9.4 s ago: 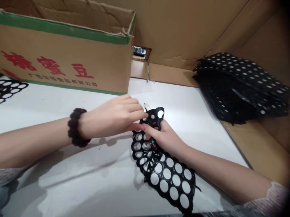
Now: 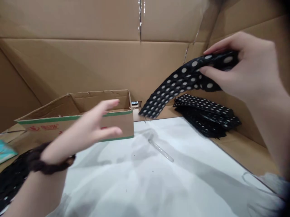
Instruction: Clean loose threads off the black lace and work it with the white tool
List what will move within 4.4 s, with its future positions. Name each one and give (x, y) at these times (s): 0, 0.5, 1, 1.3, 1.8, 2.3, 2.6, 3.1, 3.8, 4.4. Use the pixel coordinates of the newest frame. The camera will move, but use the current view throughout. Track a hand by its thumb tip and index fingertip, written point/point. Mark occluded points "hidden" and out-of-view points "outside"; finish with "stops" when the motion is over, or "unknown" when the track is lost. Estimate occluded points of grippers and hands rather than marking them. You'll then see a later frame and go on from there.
black dotted lace strip: (186, 78) (140, 151) (135, 167) (136, 168) (165, 159) (164, 158) (164, 159) (164, 159) (167, 156) (164, 157)
white pen-shaped tool: (162, 151) (156, 148) (152, 146) (151, 148) (161, 152) (144, 140) (144, 142) (144, 143) (137, 147) (144, 150)
right hand: (204, 68)/(206, 53) (180, 141)/(175, 137) (157, 147)/(157, 145) (151, 143)/(147, 139) (170, 152)/(163, 146) (141, 132)/(137, 137) (140, 137)/(140, 141) (139, 139)/(140, 141) (135, 143)/(132, 141) (136, 146)/(137, 149)

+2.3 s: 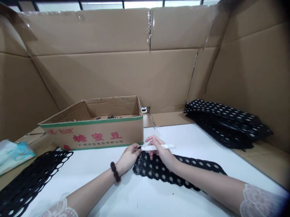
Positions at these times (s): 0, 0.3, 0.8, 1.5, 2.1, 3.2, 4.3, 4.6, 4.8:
white pen-shaped tool: (156, 147) (155, 149) (156, 151) (148, 154) (155, 158) (159, 153) (152, 163) (161, 151) (158, 157)
left hand: (143, 149)/(142, 151) (142, 149)/(141, 149) (141, 150)/(141, 149) (140, 151)/(143, 152) (141, 150)/(141, 151) (144, 155)/(139, 156) (141, 156)/(140, 159) (141, 153)/(138, 154) (142, 158)/(137, 160)
right hand: (152, 139)/(147, 144) (151, 143)/(150, 148) (149, 145)/(150, 148) (145, 149)/(142, 147) (146, 153)/(147, 156) (150, 151)/(154, 157) (143, 156)/(146, 160) (150, 150)/(153, 159) (148, 157)/(152, 164)

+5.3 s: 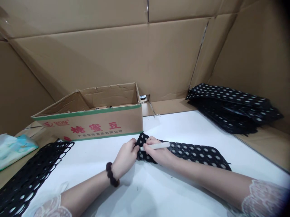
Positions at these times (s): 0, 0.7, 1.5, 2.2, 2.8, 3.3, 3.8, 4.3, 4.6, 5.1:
white pen-shaped tool: (155, 146) (154, 156) (154, 150) (154, 146) (169, 136) (156, 149) (155, 150) (153, 156) (150, 151) (153, 155)
left hand: (139, 147)/(137, 149) (138, 144)/(138, 147) (138, 144)/(139, 148) (137, 142)/(138, 143) (137, 144)/(139, 146) (138, 149)/(135, 150) (138, 147)/(135, 149) (137, 148)/(138, 148) (134, 147)/(137, 146) (132, 146)/(135, 148)
right hand: (145, 144)/(148, 152) (142, 149)/(145, 148) (144, 145)/(145, 148) (146, 144)/(146, 148) (156, 134)/(156, 133) (147, 147)/(149, 146) (145, 147)/(148, 146) (143, 148)/(144, 149) (141, 147)/(143, 147) (145, 150)/(145, 150)

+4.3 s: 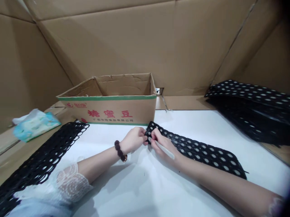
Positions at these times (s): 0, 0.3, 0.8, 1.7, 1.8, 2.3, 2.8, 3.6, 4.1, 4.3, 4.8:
white pen-shaped tool: (163, 149) (161, 144) (163, 147) (163, 149) (169, 147) (173, 131) (168, 135) (172, 141) (173, 148) (172, 147) (173, 152)
left hand: (147, 138)/(148, 139) (144, 137)/(147, 137) (143, 137)/(145, 138) (146, 134)/(146, 136) (146, 134)/(146, 135) (147, 136)/(147, 134) (144, 141)/(148, 137) (147, 136)/(149, 134) (143, 138)/(148, 131) (143, 136)/(146, 133) (142, 137)/(146, 136)
right hand: (153, 140)/(154, 140) (152, 138)/(154, 138) (155, 142)/(155, 142) (157, 143)/(156, 144) (159, 141)/(158, 141) (165, 131)/(166, 126) (163, 135)/(162, 130) (165, 137)/(161, 133) (165, 143)/(161, 137) (164, 144)/(159, 140) (165, 151)/(163, 148)

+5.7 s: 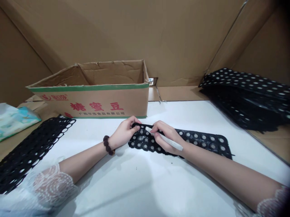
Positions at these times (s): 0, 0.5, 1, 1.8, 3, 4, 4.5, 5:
black dotted lace strip: (181, 140) (179, 141) (175, 139) (174, 140) (176, 140) (177, 140) (174, 140) (174, 141)
white pen-shaped tool: (165, 139) (161, 137) (157, 133) (159, 140) (150, 146) (154, 141) (156, 141) (155, 144)
left hand: (141, 127)/(141, 125) (141, 128)/(143, 126) (138, 127)/(139, 125) (137, 127)/(136, 128) (136, 126)/(134, 128) (137, 135)/(136, 135) (136, 130)/(135, 129) (134, 140)/(133, 140)
right hand: (157, 135)/(154, 135) (154, 133)/(152, 130) (149, 129)/(151, 130) (151, 135)/(154, 141) (145, 139)/(147, 139) (145, 136)/(146, 142) (148, 137)/(149, 134) (146, 141)/(145, 142)

